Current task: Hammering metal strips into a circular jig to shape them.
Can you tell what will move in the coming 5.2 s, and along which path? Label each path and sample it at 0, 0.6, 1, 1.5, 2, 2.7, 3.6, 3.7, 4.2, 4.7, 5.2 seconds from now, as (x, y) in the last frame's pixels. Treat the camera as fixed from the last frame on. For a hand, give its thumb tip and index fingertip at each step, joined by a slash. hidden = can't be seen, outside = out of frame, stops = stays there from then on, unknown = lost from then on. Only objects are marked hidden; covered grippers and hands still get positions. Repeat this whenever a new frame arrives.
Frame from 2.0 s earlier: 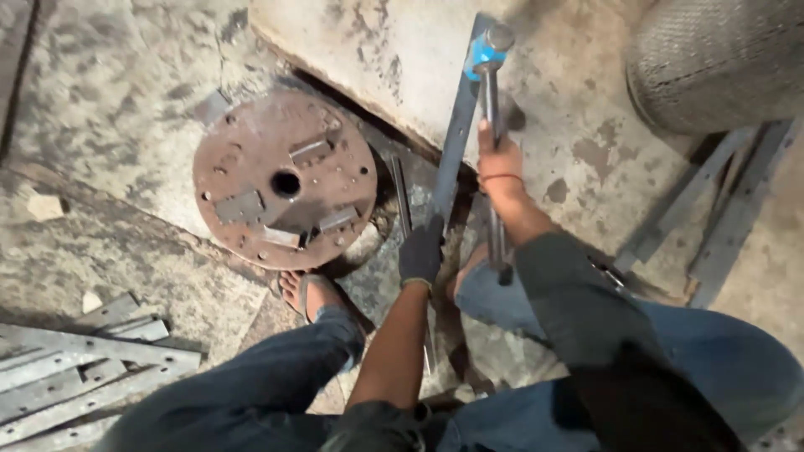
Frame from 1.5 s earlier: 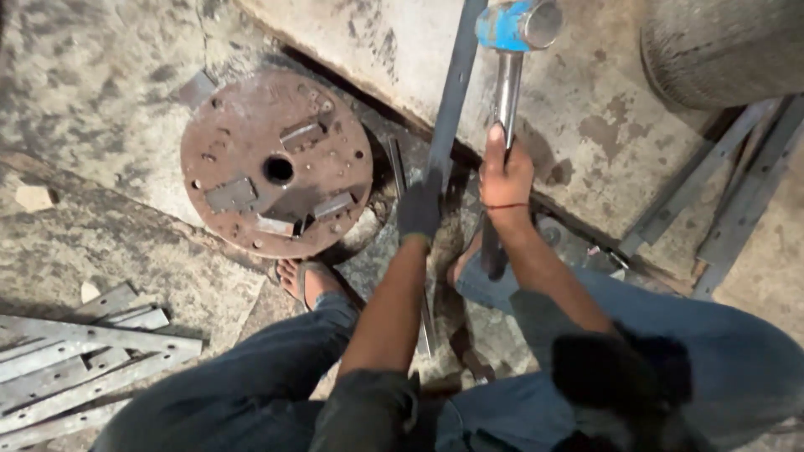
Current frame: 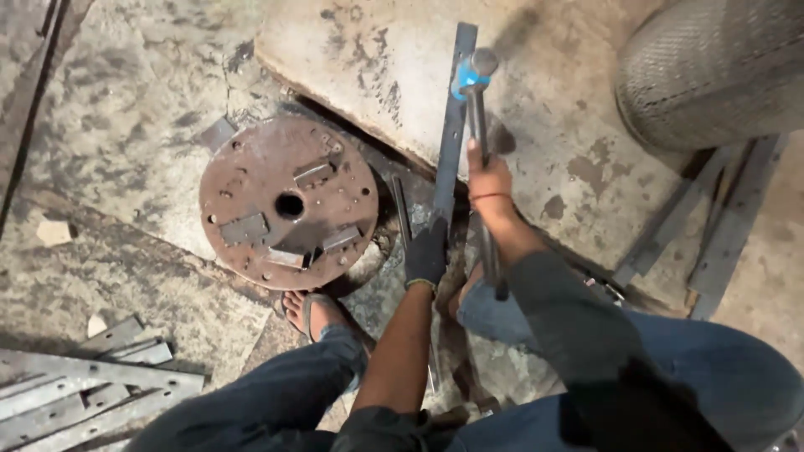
blue-headed hammer: (479, 136) (494, 175) (512, 194) (508, 194) (513, 197) (528, 148) (503, 186) (502, 191) (501, 195) (494, 189) (474, 172)
flat gray metal strip with holes: (452, 132) (451, 127) (477, 105) (475, 105) (485, 104) (446, 131) (478, 118) (477, 118) (475, 115) (448, 137) (448, 155)
left hand: (438, 243)/(441, 221) (436, 241)/(435, 224) (480, 180)/(490, 167) (462, 128)/(489, 145) (477, 126)/(504, 140) (436, 215)/(434, 211) (476, 153)/(492, 182) (471, 143)/(488, 170) (463, 132)/(484, 156) (444, 235)/(443, 236) (444, 261)/(447, 252)
right hand: (470, 141)/(475, 167) (485, 181)/(490, 199) (492, 198)/(487, 213) (488, 203)/(493, 209) (496, 206)/(496, 212) (501, 171)/(515, 175) (490, 210)/(501, 211) (487, 211)/(504, 214) (484, 216)/(504, 215) (479, 210)/(493, 214) (467, 192)/(488, 193)

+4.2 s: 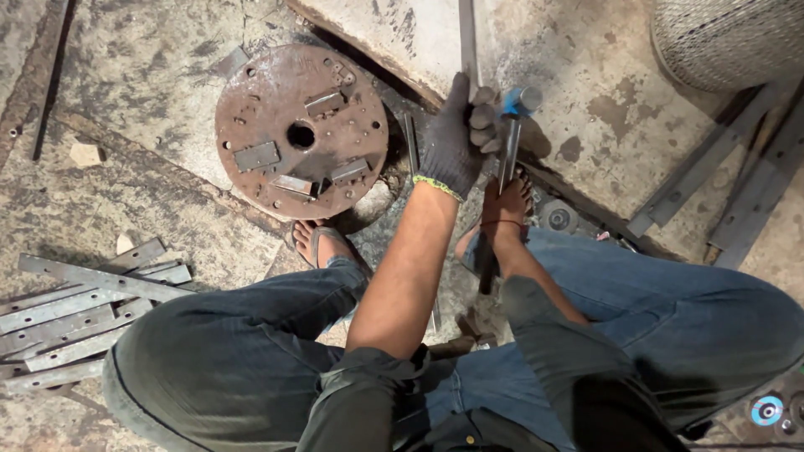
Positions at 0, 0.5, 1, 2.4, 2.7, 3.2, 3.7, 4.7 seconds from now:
blue-headed hammer: (509, 157) (497, 146) (476, 127) (549, 96) stops
flat gray metal strip with holes: (469, 56) (455, 94) (454, 113) (457, 75) (456, 91) (470, 44) (476, 38) (448, 40)
long narrow steel straightedge bar: (413, 163) (413, 163) (413, 163) (468, 200) (457, 194) (495, 161) (509, 125) (476, 124)
left hand: (458, 77)/(476, 100) (447, 195)/(447, 197) (446, 221)/(450, 212) (432, 192)/(411, 204) (428, 189)/(416, 191) (455, 136)/(449, 131) (473, 67)/(474, 58) (491, 70)/(421, 15)
right hand: (490, 178)/(513, 179) (480, 167)/(496, 173) (468, 148)/(491, 150) (449, 147)/(446, 148) (456, 169)/(455, 170) (482, 170)/(485, 149) (472, 166)/(481, 155) (460, 186)/(479, 148)

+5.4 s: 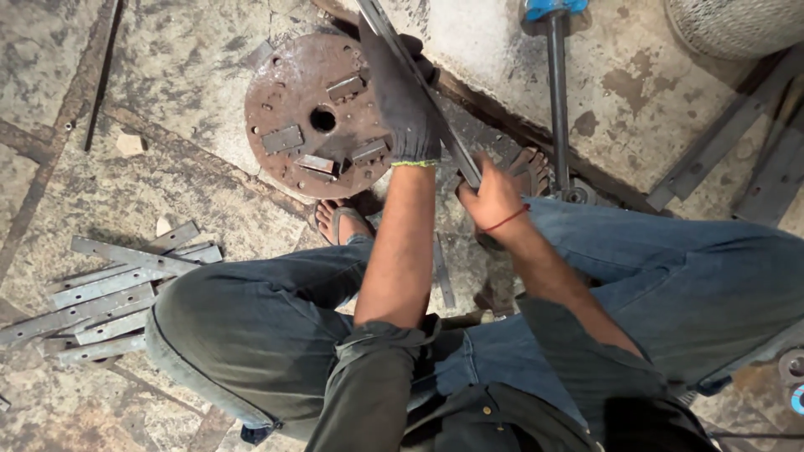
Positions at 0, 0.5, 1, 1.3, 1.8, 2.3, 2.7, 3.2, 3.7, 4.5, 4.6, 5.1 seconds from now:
blue-headed hammer: (558, 88) (558, 88) (558, 88) (558, 88) (558, 88) (558, 88) (558, 88) (558, 88) (558, 88) (503, 97) (493, 108) (490, 107)
flat gray metal strip with holes: (418, 82) (407, 75) (406, 64) (403, 71) (415, 76) (432, 81) (460, 91) (476, 94) (460, 95) (474, 72) (477, 82) (476, 80)
long narrow steel straightedge bar: (430, 107) (397, 104) (376, 100) (373, 110) (409, 117) (418, 124) (427, 94) (424, 141) (401, 83) stops
left hand: (383, 37)/(363, 14) (365, 36)/(402, 19) (359, 40)/(406, 18) (356, 41)/(400, 23) (369, 43)/(411, 26) (398, 48)/(429, 44) (448, 116)/(444, 113) (436, 190)/(431, 199) (456, 159)/(459, 175) (471, 106)/(467, 122) (476, 114)/(475, 115) (475, 127)/(472, 138)
right hand: (463, 185)/(472, 159) (464, 184)/(475, 155) (465, 182)/(476, 155) (467, 183)/(478, 156) (466, 192)/(483, 159) (459, 200)/(471, 187) (456, 190)/(467, 200) (460, 172)/(492, 173) (522, 120)/(560, 105) (492, 143)/(507, 146) (488, 149)/(506, 152) (493, 146)/(510, 155)

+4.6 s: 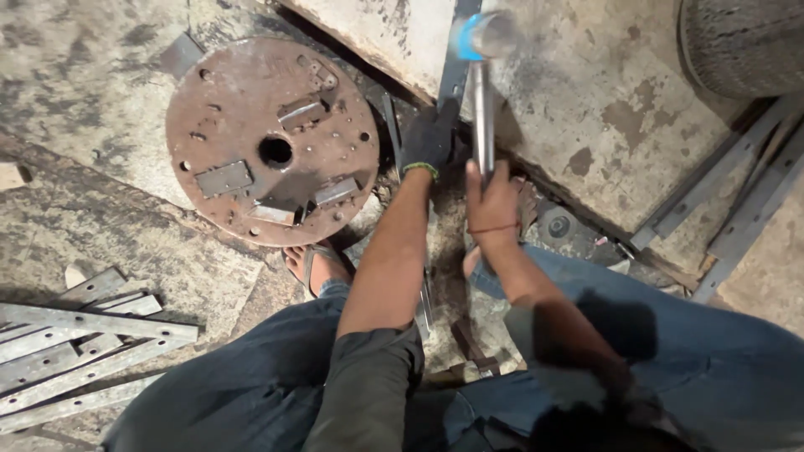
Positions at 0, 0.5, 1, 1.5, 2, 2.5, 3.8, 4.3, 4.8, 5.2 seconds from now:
blue-headed hammer: (484, 119) (477, 114) (486, 71) (513, 40) (492, 40) (497, 59) (575, 132) stops
flat gray metal strip with holes: (454, 65) (451, 60) (451, 61) (447, 65) (442, 68) (445, 71) (469, 35) (483, 16) (468, 24) (436, 59)
left hand: (453, 110)/(450, 104) (451, 121)/(444, 130) (445, 160)/(443, 156) (434, 200)/(438, 179) (442, 202)/(443, 193) (433, 210)/(440, 188) (510, 135)/(488, 124) (522, 100)/(491, 92) (509, 104)/(481, 101) (429, 163)/(432, 153)
right hand: (473, 164)/(492, 163) (476, 155)/(494, 162) (481, 116)/(502, 126) (489, 80)/(504, 98) (474, 80)/(490, 93) (481, 92)/(494, 109) (488, 96)/(462, 109) (496, 81)/(459, 81) (472, 91)/(453, 86) (466, 137)/(488, 126)

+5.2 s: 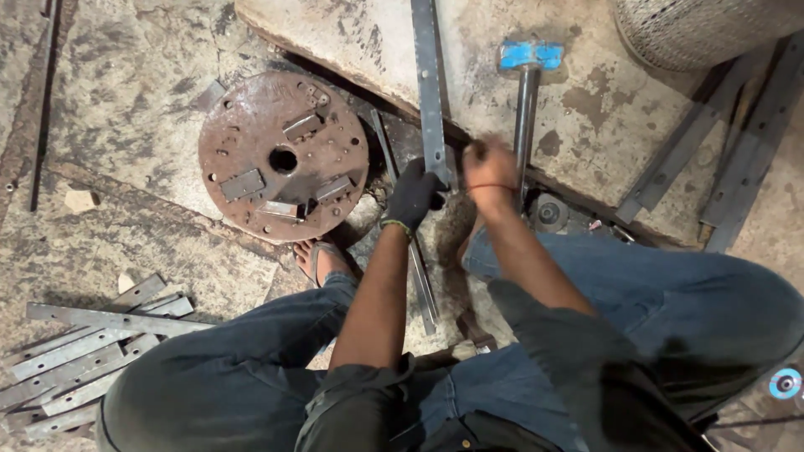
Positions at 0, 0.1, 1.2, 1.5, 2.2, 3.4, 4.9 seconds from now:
blue-headed hammer: (525, 126) (525, 126) (463, 73) (493, 74) (531, 128) stops
flat gray metal strip with holes: (430, 85) (432, 90) (444, 91) (448, 90) (446, 110) (447, 20) (476, 81)
long narrow steel straightedge bar: (393, 178) (393, 178) (393, 178) (393, 178) (393, 178) (422, 185) (477, 177)
left hand: (432, 173)/(436, 165) (434, 183)/(436, 173) (449, 211)/(443, 188) (448, 201)/(447, 190) (456, 211)/(448, 223) (428, 178)/(431, 181) (462, 75)/(451, 42)
right hand: (469, 151)/(489, 139) (496, 145)/(539, 130) (460, 104)/(468, 119) (491, 107)/(507, 128) (439, 144)/(476, 124) (453, 148)/(462, 134) (490, 146)/(465, 151)

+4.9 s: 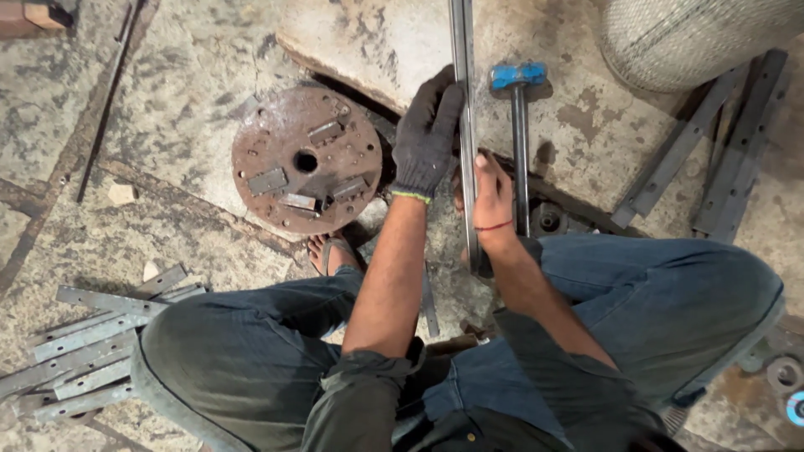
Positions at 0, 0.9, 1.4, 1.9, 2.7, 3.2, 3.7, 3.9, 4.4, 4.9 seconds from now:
flat gray metal strip with holes: (470, 100) (472, 108) (472, 95) (468, 68) (450, 86) (472, 97) (461, 109) stops
long narrow steel straightedge bar: (464, 138) (461, 148) (462, 131) (441, 128) (454, 126) (463, 129) (456, 142) stops
left hand: (457, 92)/(450, 70) (455, 90)/(448, 71) (455, 88)/(453, 67) (436, 87)/(431, 71) (448, 86)/(443, 71) (464, 88)/(450, 64) (449, 89)/(442, 66) stops
right hand: (482, 154)/(462, 161) (484, 147)/(464, 161) (480, 146)/(464, 146) (473, 150)/(478, 151) (455, 159)/(452, 159) (486, 148)/(465, 165) stops

